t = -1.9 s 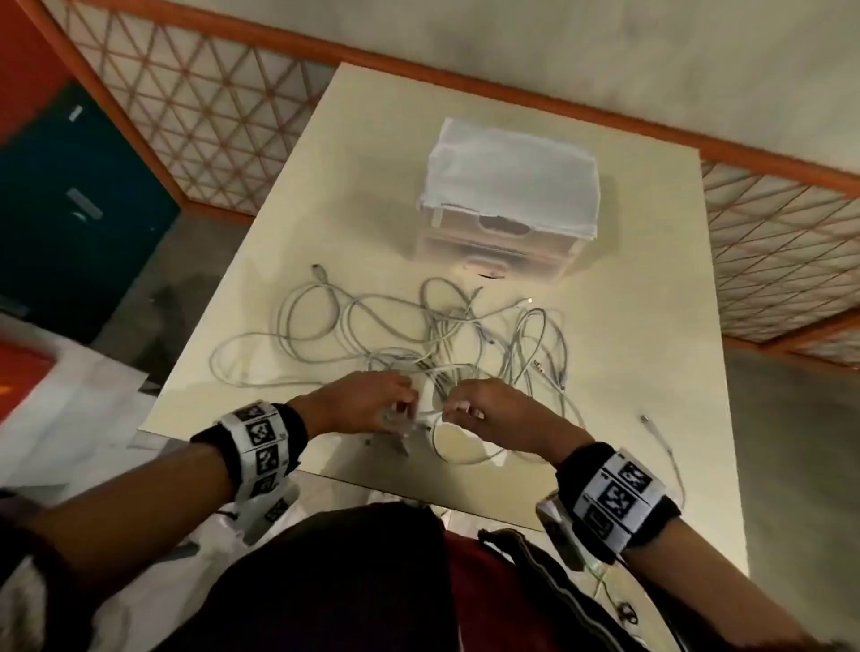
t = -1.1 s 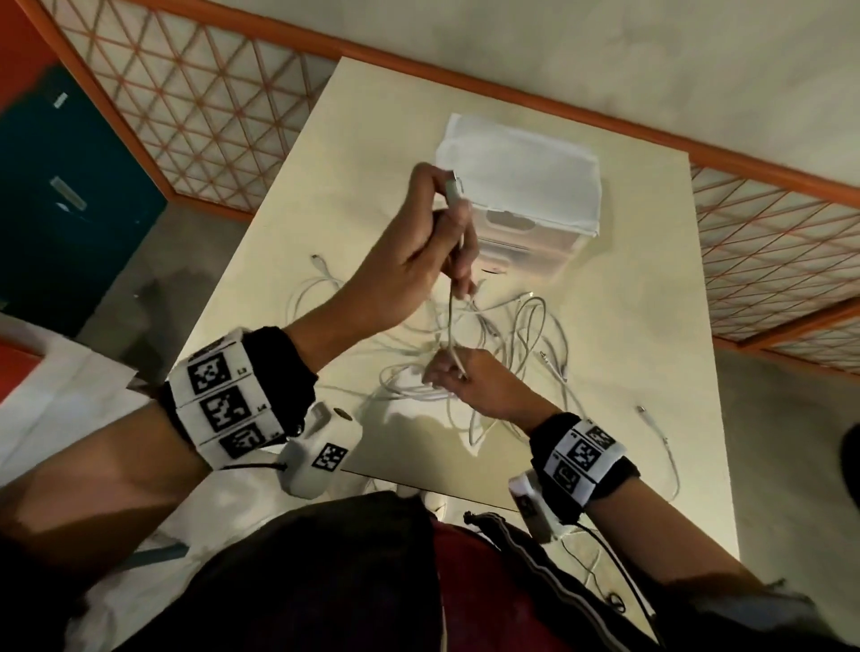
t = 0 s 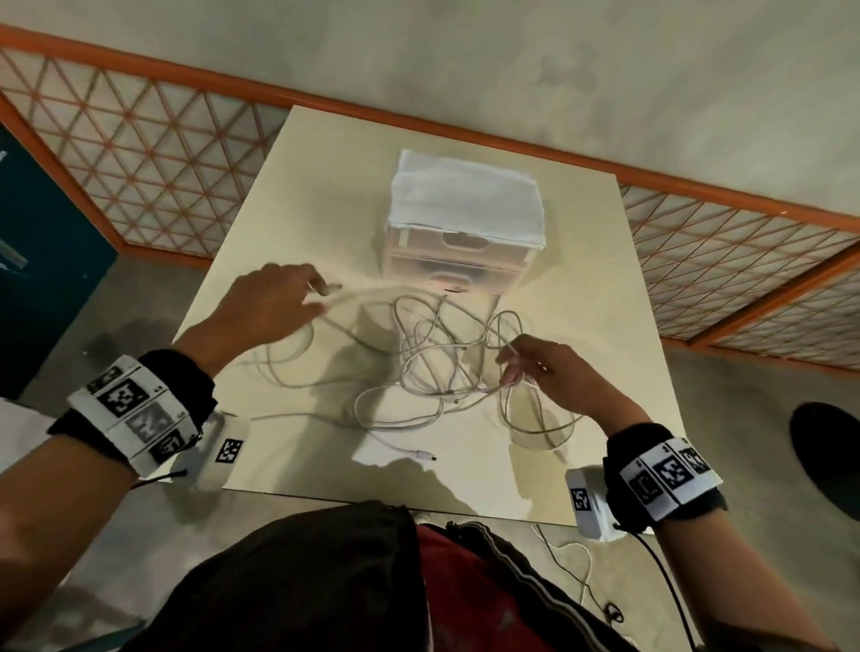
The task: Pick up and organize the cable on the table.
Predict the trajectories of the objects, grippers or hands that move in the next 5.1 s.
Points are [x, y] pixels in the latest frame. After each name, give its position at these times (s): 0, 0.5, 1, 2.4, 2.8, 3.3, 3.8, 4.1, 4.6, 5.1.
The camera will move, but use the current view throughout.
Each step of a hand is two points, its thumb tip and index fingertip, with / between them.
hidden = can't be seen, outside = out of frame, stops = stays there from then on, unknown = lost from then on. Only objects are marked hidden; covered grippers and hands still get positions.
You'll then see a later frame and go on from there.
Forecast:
bunch of white charging cables: [437, 356] [452, 376] [441, 364] [446, 377] [451, 368] [461, 361] [460, 378] [440, 372] [441, 365] [433, 349]
left hand: [334, 302]/[322, 289] [459, 321]/[446, 346] [357, 259]/[348, 281] [421, 353]/[402, 364] [378, 326]/[366, 339] [359, 307]/[349, 319] [394, 308]/[384, 328] [412, 299]/[404, 318] [409, 317]/[403, 321] [429, 249]/[431, 268]
right hand: [512, 356]/[502, 364] [487, 287]/[488, 295] [527, 365]/[520, 375] [479, 389]/[481, 415] [552, 377]/[549, 372] [595, 314]/[587, 324] [586, 361]/[583, 350] [475, 396]/[481, 399] [422, 445]/[418, 438] [448, 269]/[447, 285]

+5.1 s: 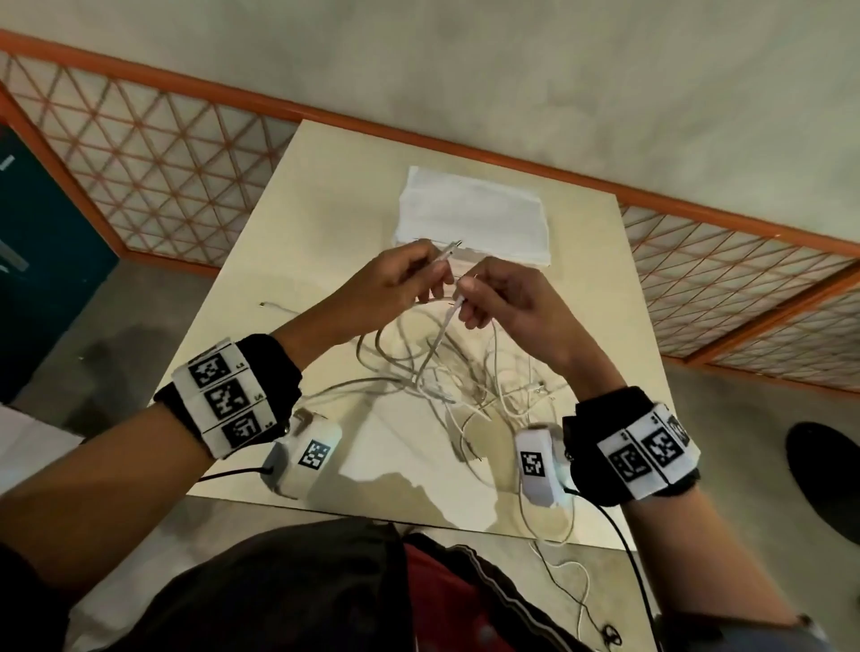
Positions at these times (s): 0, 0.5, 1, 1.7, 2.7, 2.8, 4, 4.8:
bunch of white charging cables: [443, 363] [442, 372] [455, 367] [447, 365] [475, 342] [476, 322] [455, 360] [470, 367]
left hand: [441, 265]/[443, 283] [431, 246]/[429, 263] [462, 280]/[481, 295] [451, 349]/[436, 313] [398, 280]/[373, 296] [406, 296]/[385, 311] [428, 235]/[423, 245] [430, 254]/[437, 202]
right hand: [461, 285]/[459, 301] [463, 309]/[461, 320] [465, 274]/[477, 259] [469, 358]/[467, 375] [536, 284]/[532, 296] [546, 251]/[540, 257] [507, 354]/[498, 365] [511, 315]/[526, 330]

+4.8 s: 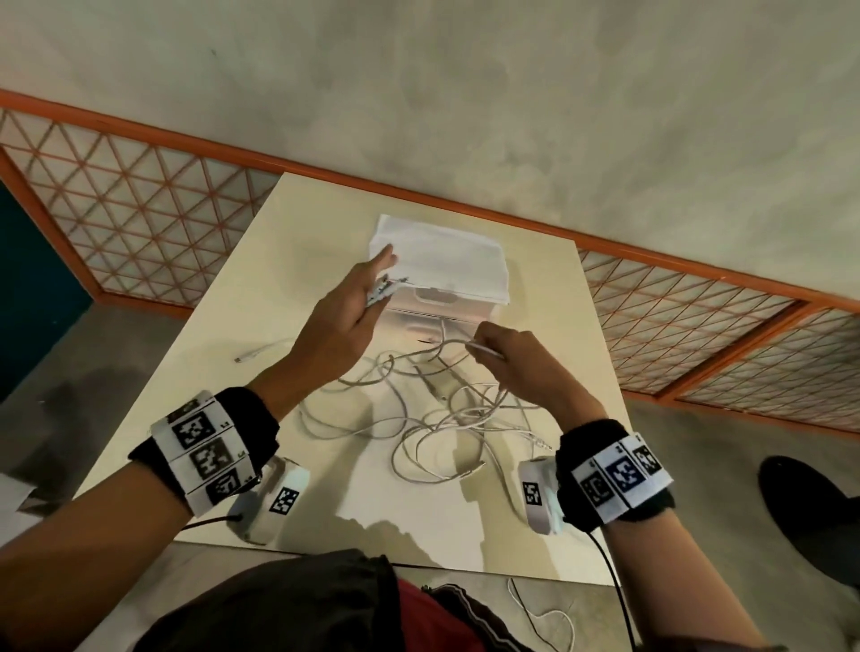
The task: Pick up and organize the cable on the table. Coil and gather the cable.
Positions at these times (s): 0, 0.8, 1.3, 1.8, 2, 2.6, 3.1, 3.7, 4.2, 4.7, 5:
bunch of white charging cables: [427, 397] [419, 393] [430, 389] [415, 401] [416, 413] [421, 395] [423, 391] [413, 385] [418, 392] [427, 412] [419, 425]
left hand: [388, 291]/[394, 246] [380, 279]/[385, 279] [367, 368]/[370, 351] [377, 338]/[386, 335] [429, 354]/[438, 341] [408, 317]/[421, 305] [383, 309]/[391, 303] [400, 304]/[409, 287] [380, 298]/[391, 298] [383, 416]/[378, 429] [388, 485]/[372, 504]
right hand: [467, 347]/[481, 361] [473, 377]/[468, 395] [499, 335]/[492, 352] [504, 370]/[503, 390] [451, 364]/[450, 385] [452, 382]/[457, 373] [486, 377]/[496, 363] [465, 379]/[479, 333] [479, 366]/[492, 378] [505, 406]/[521, 450] [486, 466]/[504, 478]

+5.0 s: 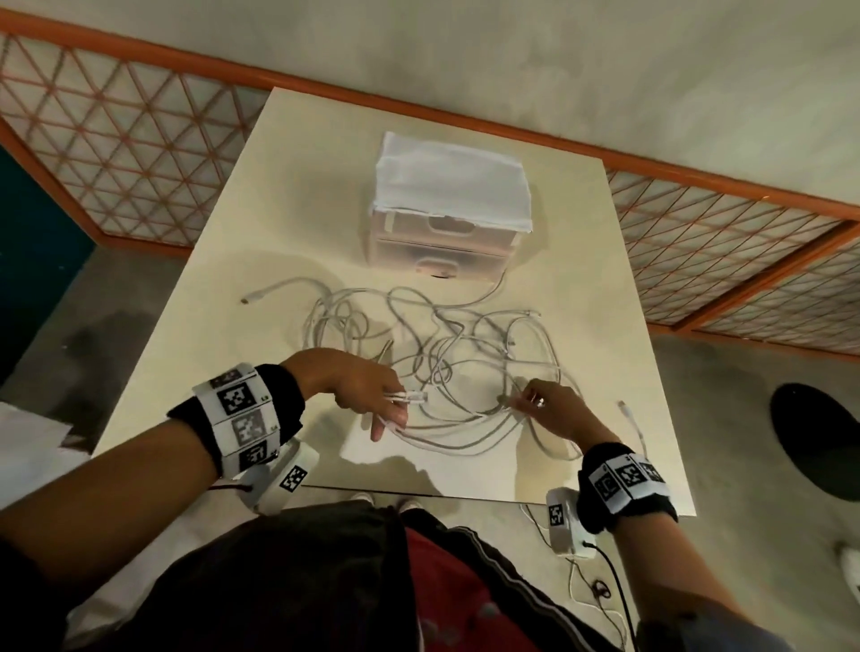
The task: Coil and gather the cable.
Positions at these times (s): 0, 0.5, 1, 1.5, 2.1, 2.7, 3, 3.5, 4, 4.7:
bunch of white charging cables: [437, 363] [429, 362] [433, 355] [417, 352] [419, 362] [410, 361] [423, 367] [429, 377] [426, 368] [439, 366]
left hand: [407, 424]/[392, 442] [424, 370]/[407, 378] [421, 280]/[432, 300] [421, 248]/[435, 262] [429, 284]/[404, 268] [319, 188]/[311, 217] [356, 253]/[348, 240] [442, 290]/[455, 257] [379, 212]/[371, 231] [417, 293]/[392, 297]
right hand: [506, 402]/[523, 414] [502, 360]/[504, 356] [498, 248]/[502, 242] [462, 229]/[438, 257] [478, 287]/[492, 314] [520, 348]/[514, 365] [531, 282]/[517, 295] [471, 299]/[454, 315] [543, 349]/[535, 368] [623, 285]/[604, 312]

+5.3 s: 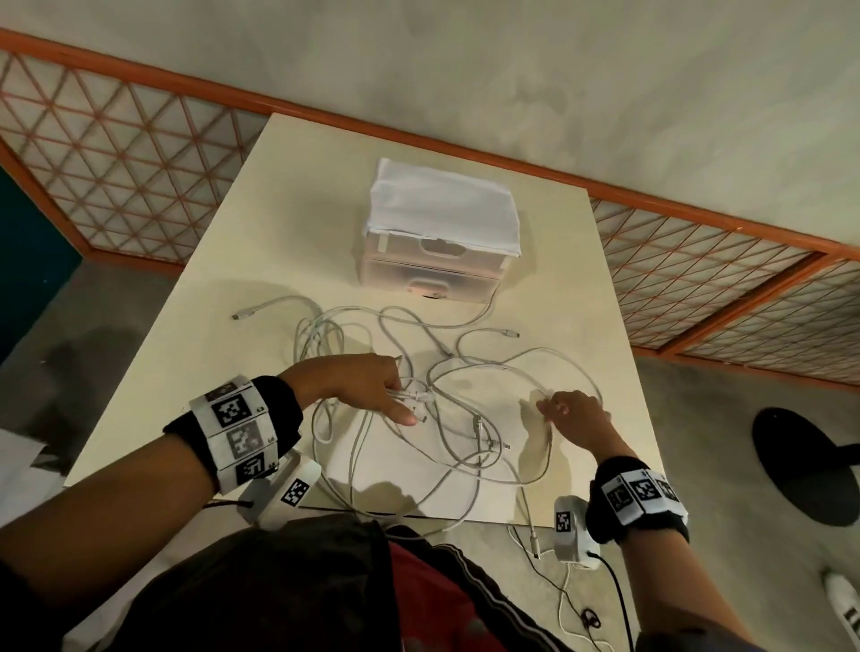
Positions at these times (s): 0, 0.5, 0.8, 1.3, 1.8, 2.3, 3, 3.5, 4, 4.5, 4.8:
bunch of white charging cables: [427, 387] [416, 378] [406, 371] [416, 366] [411, 365] [415, 363] [447, 376] [456, 366] [452, 364] [446, 362] [444, 365]
left hand: [417, 420]/[377, 397] [431, 327]/[412, 349] [415, 311]/[387, 325] [435, 291]/[407, 302] [422, 263]/[428, 289] [433, 232]/[440, 257] [468, 340]/[457, 283] [440, 229]/[432, 230] [366, 241]/[355, 262] [353, 252]/[342, 256] [428, 253]/[442, 241]
right hand: [540, 403]/[554, 425] [462, 349]/[465, 348] [461, 350]/[471, 358] [473, 309]/[474, 310] [418, 338]/[430, 333] [399, 339]/[405, 340] [485, 312]/[502, 334] [478, 317]/[496, 337] [497, 288]/[510, 295] [494, 287]/[494, 293] [453, 289]/[450, 297]

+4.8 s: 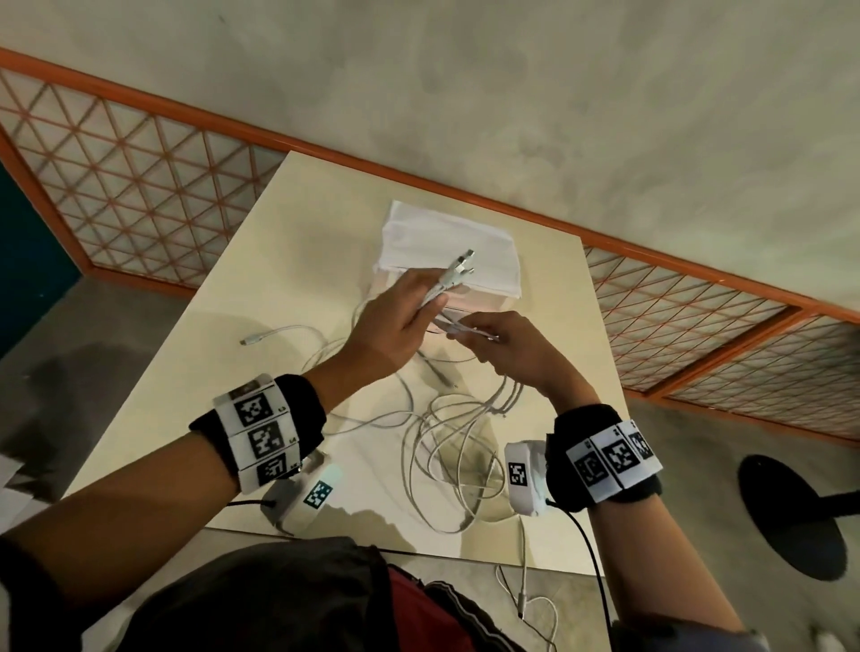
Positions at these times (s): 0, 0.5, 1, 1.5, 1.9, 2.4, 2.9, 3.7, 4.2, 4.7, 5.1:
bunch of white charging cables: [450, 401] [470, 380] [459, 347] [443, 346] [465, 340] [455, 337] [447, 413] [419, 424] [435, 419] [446, 408] [441, 388]
left hand: [441, 294]/[453, 284] [434, 239]/[433, 267] [400, 255]/[399, 282] [383, 298]/[378, 320] [492, 328]/[488, 276] [454, 290]/[430, 288] [431, 449]/[414, 445] [456, 441]/[441, 426] [443, 350]/[452, 362] [462, 340]/[469, 365] [461, 317]/[472, 328]
right hand: [461, 328]/[457, 335] [467, 352]/[493, 377] [540, 302]/[544, 334] [509, 315]/[533, 320] [484, 323]/[503, 330] [552, 335]/[578, 351] [525, 492]/[539, 467] [490, 378]/[483, 384] [463, 386]/[457, 395] [484, 329]/[496, 318] [438, 338]/[449, 300]

